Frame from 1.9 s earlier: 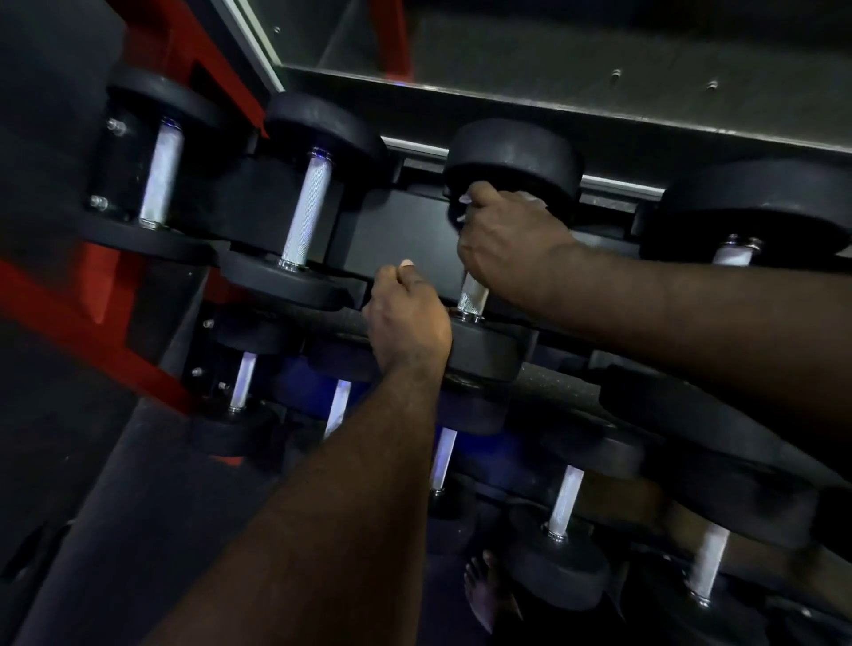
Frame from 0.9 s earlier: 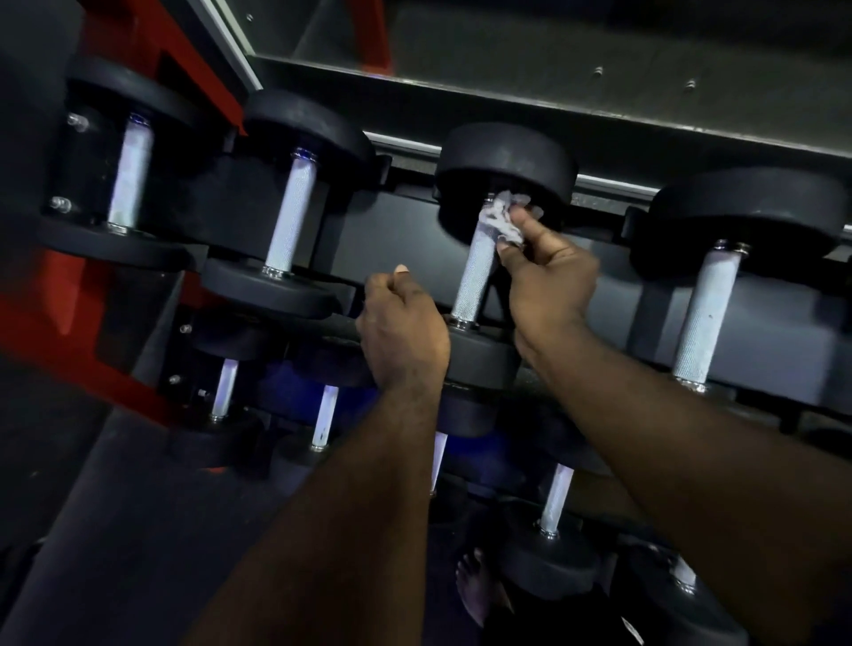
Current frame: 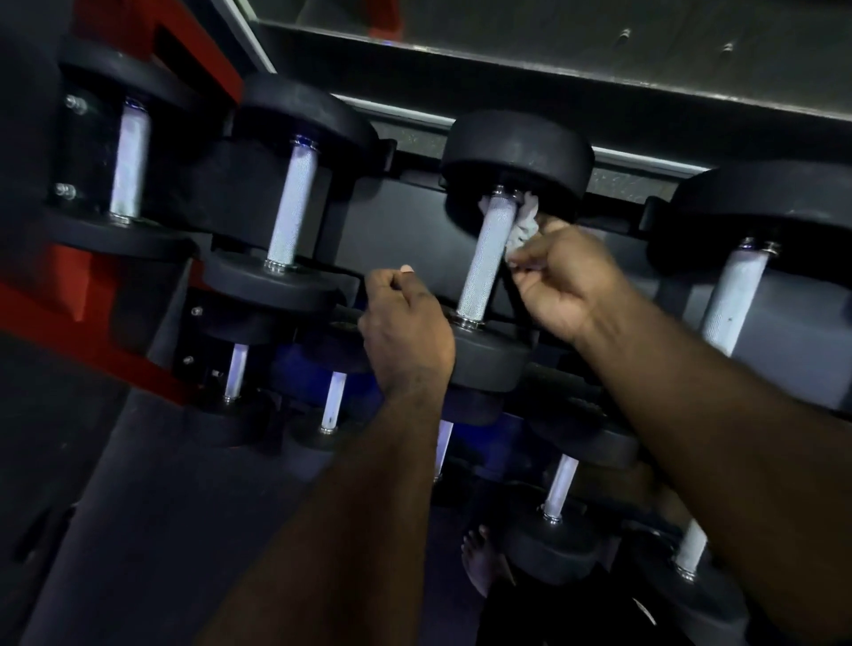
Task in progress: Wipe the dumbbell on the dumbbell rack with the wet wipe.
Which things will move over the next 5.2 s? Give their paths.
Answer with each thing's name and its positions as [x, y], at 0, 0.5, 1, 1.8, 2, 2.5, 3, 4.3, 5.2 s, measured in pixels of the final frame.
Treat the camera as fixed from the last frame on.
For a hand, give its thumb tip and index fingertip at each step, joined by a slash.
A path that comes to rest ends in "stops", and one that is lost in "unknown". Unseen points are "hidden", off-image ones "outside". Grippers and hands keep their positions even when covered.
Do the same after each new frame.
crumpled white wet wipe: [520, 224] [468, 230] [488, 245] [474, 282] [475, 229] [482, 283] [530, 281] [516, 283] [504, 299]
right hand: [513, 268]/[505, 214] [510, 250]/[482, 214] [527, 284]/[490, 228] [507, 326]/[473, 283] [486, 302]/[455, 248] [488, 284]/[480, 275] [514, 275]/[507, 261] [499, 318]/[497, 289] [493, 316]/[485, 310]

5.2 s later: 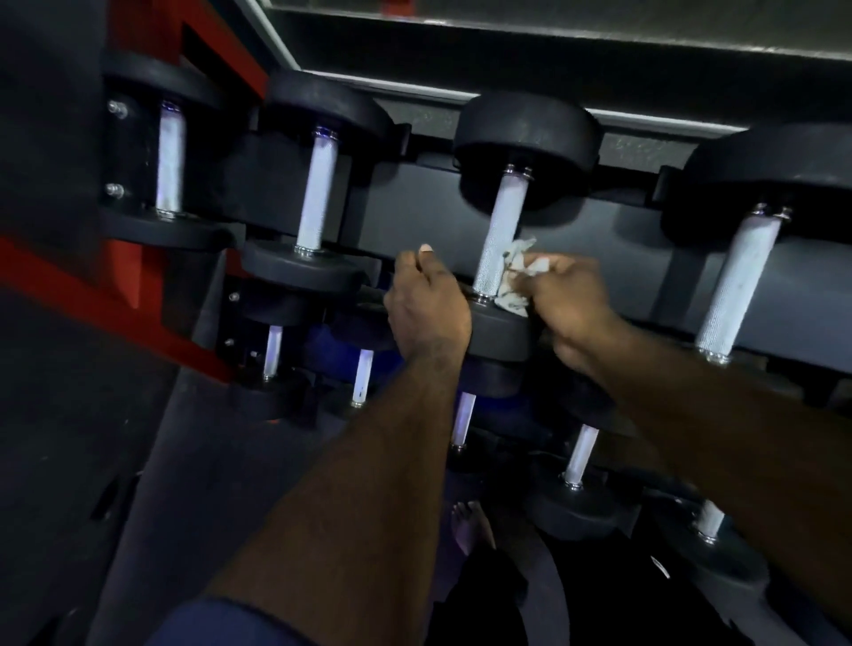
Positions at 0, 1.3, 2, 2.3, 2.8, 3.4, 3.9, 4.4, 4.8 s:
crumpled white wet wipe: [518, 274] [354, 227] [330, 215] [326, 205] [330, 213] [329, 220] [323, 228] hidden hidden
left hand: [417, 247]/[436, 266] [272, 191]/[282, 216] [280, 181]/[286, 205] [280, 175]/[289, 203] [278, 173]/[288, 206] [246, 182]/[266, 205] [242, 213]/[259, 209] [237, 213]/[256, 212] [237, 212]/[263, 214]
right hand: [508, 291]/[500, 286] [352, 235]/[345, 217] [319, 237]/[328, 237] [325, 211]/[337, 207] [323, 230]/[326, 228] [325, 253]/[322, 239] [334, 250]/[326, 235] [301, 245]/[302, 246] [289, 231]/[294, 229]

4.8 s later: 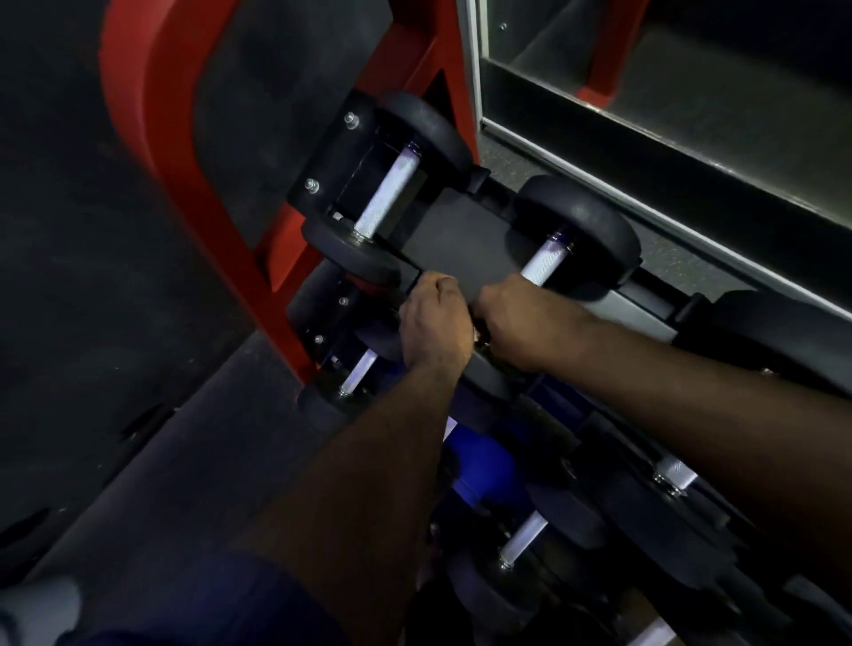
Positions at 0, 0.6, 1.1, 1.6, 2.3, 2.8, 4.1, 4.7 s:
crumpled white wet wipe: hidden hidden [526, 376] [539, 331] [524, 329] [526, 329] [555, 280] [524, 240]
left hand: [445, 281]/[459, 285] [442, 256]/[455, 276] [453, 255]/[463, 280] [467, 259]/[471, 282] [478, 261]/[478, 296] [474, 261]/[485, 291] [477, 260]/[480, 301] [477, 263]/[478, 298]
right hand: [486, 319]/[487, 316] [479, 315]/[473, 311] [499, 341]/[488, 331] [537, 355]/[524, 349] [527, 335]/[532, 323] [518, 321]/[524, 315] [549, 277]/[548, 264] [534, 280]/[532, 248]

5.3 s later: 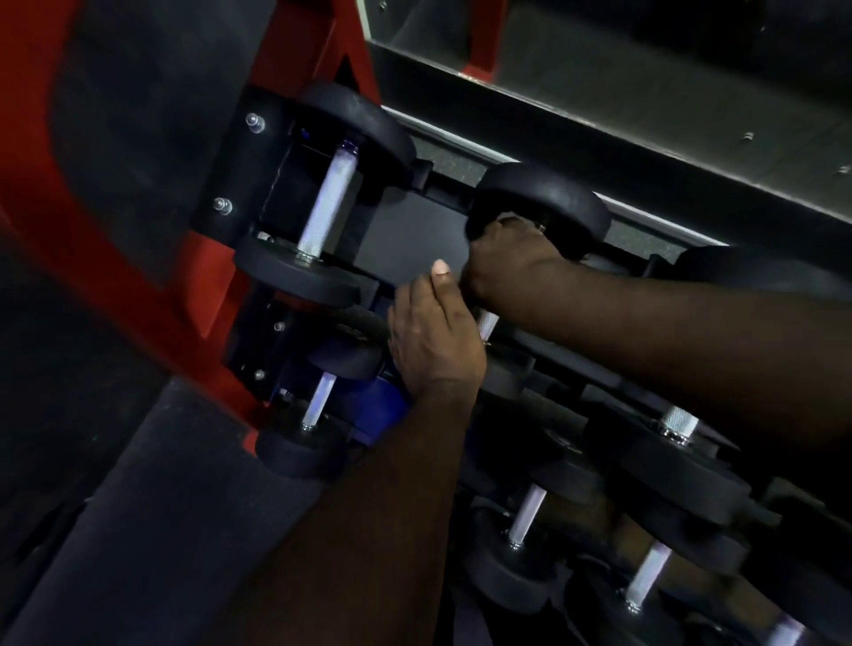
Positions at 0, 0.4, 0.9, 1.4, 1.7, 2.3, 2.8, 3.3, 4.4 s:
crumpled white wet wipe: [513, 218] [503, 242] [491, 273] [506, 253] [519, 227] [498, 266] [481, 299] [534, 266] [504, 267]
left hand: [434, 266]/[447, 279] [430, 272]/[436, 292] [415, 274]/[423, 287] [418, 271]/[427, 283] [419, 270]/[427, 282] [419, 271]/[430, 285] [434, 267]/[442, 282] [444, 264]/[452, 285] [442, 265]/[447, 290]
right hand: [477, 273]/[488, 268] [488, 282]/[478, 269] [506, 331]/[467, 321] [518, 323]/[478, 303] [519, 286]/[499, 246] [493, 291]/[480, 279] [504, 327]/[477, 296] [531, 265]/[535, 271] [512, 261]/[498, 252]

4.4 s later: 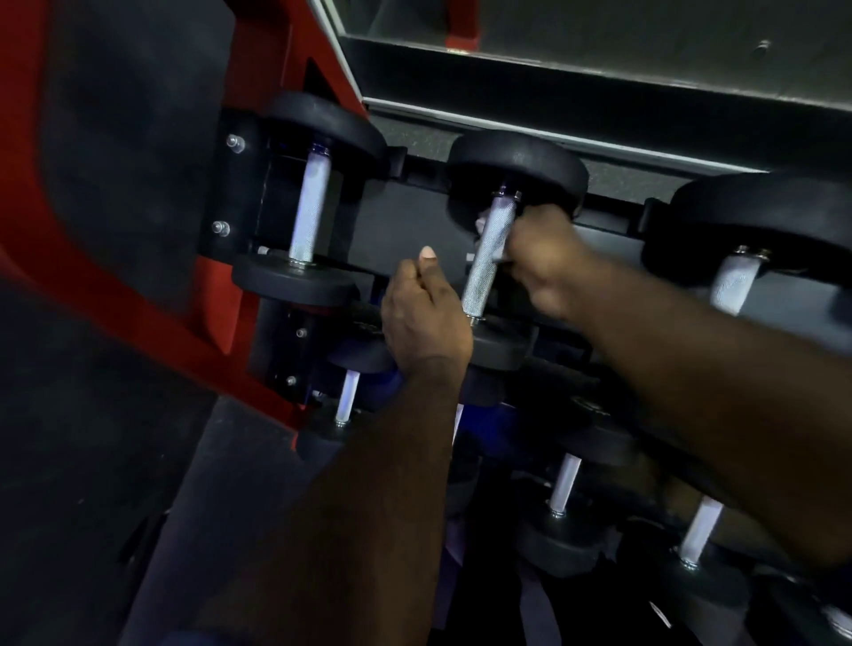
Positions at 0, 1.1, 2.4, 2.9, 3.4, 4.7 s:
crumpled white wet wipe: [487, 240] [517, 211] [432, 253] [344, 261] [324, 262] hidden
left hand: [419, 250]/[435, 273] [417, 246]/[437, 273] [381, 256]/[400, 267] [232, 237]/[233, 232] [259, 242]/[272, 249] [243, 242]/[269, 243]
right hand: [494, 233]/[479, 226] [499, 268]/[476, 250] [445, 257]/[421, 227] [328, 246]/[343, 237] [312, 264]/[317, 268] [258, 262]/[269, 256]

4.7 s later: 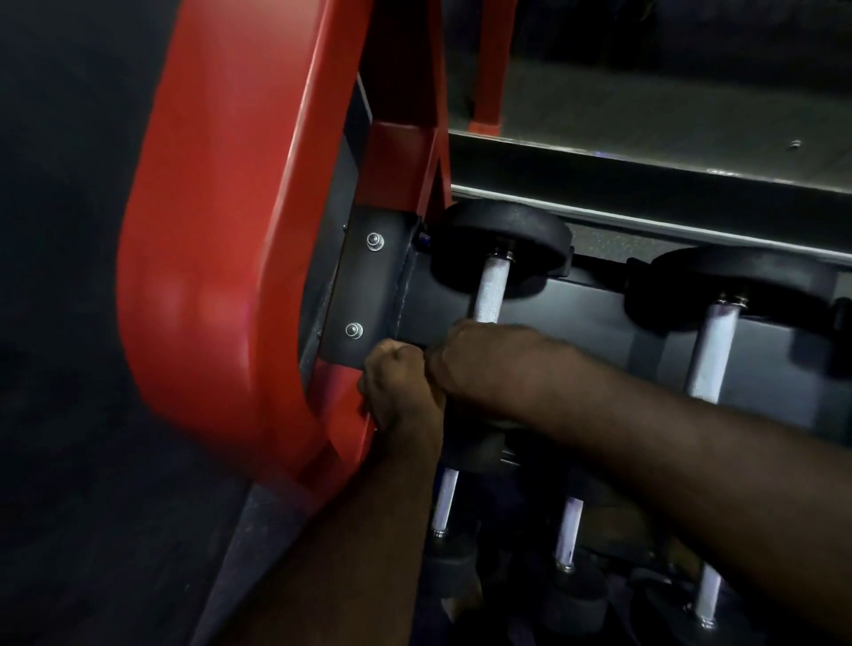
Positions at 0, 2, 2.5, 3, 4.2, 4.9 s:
crumpled white wet wipe: hidden [497, 301] [521, 282] [513, 280] [491, 259] [481, 255]
left hand: [408, 352]/[420, 347] [423, 332]/[420, 326] [424, 309]/[418, 326] [429, 299]/[429, 330] [432, 310]/[425, 314] [435, 301]/[431, 326]
right hand: [451, 380]/[450, 370] [499, 312]/[484, 300] [517, 292]/[522, 265] [502, 283]/[503, 259] [510, 288]/[501, 267] [495, 316]/[474, 274]

